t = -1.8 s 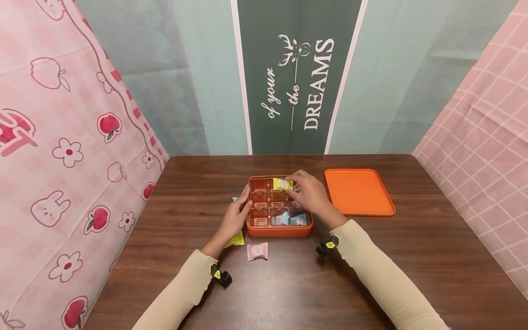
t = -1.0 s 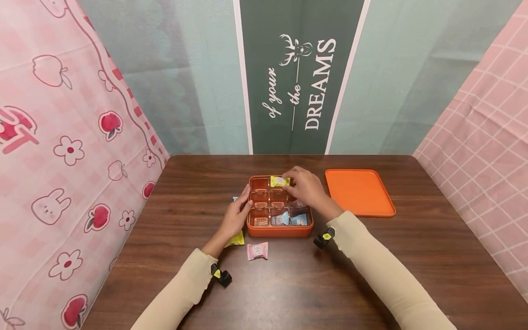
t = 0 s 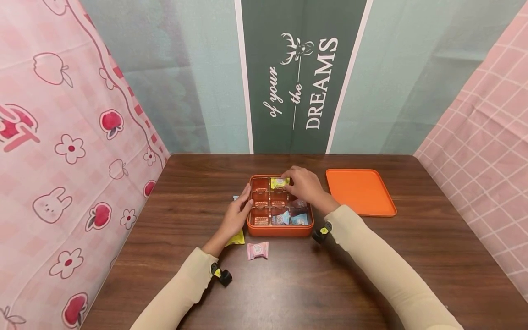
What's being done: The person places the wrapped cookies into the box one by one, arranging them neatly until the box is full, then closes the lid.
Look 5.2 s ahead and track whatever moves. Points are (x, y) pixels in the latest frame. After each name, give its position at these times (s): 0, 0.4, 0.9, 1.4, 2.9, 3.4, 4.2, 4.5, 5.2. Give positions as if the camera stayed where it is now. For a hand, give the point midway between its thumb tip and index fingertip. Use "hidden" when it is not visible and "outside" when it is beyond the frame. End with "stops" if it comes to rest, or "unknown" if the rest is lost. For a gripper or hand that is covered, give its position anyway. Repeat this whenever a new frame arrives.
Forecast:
right hand: (288, 184) (286, 184) (284, 184) (282, 186) (281, 196) (275, 203) (262, 226) (259, 233) (258, 244)

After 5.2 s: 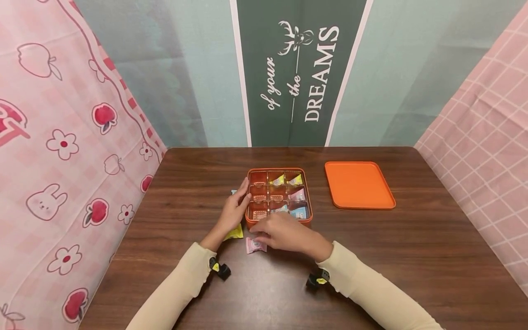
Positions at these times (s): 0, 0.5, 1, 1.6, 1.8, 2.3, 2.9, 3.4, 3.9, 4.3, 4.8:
pink wrapped cookie: (256, 245) (255, 244) (255, 245) (255, 245) (253, 248) (252, 249) (250, 243) (250, 231) (254, 217) (260, 207) (265, 200)
right hand: (256, 240) (261, 246) (264, 252) (265, 252) (264, 254) (264, 251) (259, 244) (259, 229) (264, 217) (269, 209) (274, 203)

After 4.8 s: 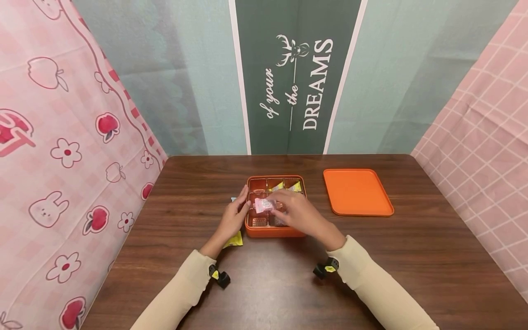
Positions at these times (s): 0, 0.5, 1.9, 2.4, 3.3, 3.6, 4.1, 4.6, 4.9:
pink wrapped cookie: (264, 205) (269, 200) (276, 199) stops
right hand: (272, 208) (278, 203) (284, 201) (283, 203) (280, 205) (281, 204) (291, 193) (302, 182) (305, 182)

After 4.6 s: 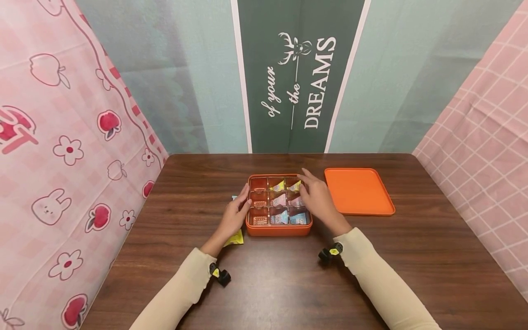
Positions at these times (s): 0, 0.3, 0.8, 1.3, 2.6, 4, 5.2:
left hand: (254, 194) (254, 194) (254, 194) (254, 194) (254, 193) (228, 200) (230, 235)
right hand: (304, 181) (306, 181) (306, 182) (306, 184) (310, 191) stops

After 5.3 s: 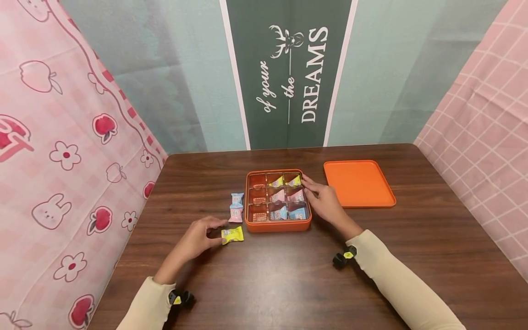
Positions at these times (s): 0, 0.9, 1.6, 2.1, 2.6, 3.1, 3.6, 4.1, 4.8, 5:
yellow wrapped cookie: (232, 236) (233, 234) (233, 232) (234, 220) (238, 206) (241, 198) (244, 193) (247, 189) (253, 184) (254, 182)
left hand: (230, 234) (237, 236) (237, 235) (236, 223) (241, 209) (243, 201) (247, 196) (250, 191) (256, 186) (257, 185)

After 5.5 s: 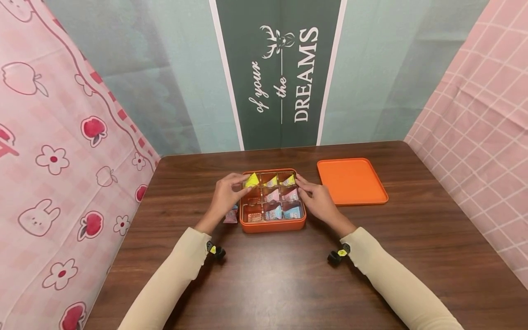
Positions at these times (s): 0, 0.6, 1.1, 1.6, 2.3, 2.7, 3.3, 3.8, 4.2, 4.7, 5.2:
left hand: (255, 182) (256, 179) (256, 177) (258, 177) (258, 180) (258, 180) (258, 180) (253, 180) (249, 181) (241, 184) (240, 192)

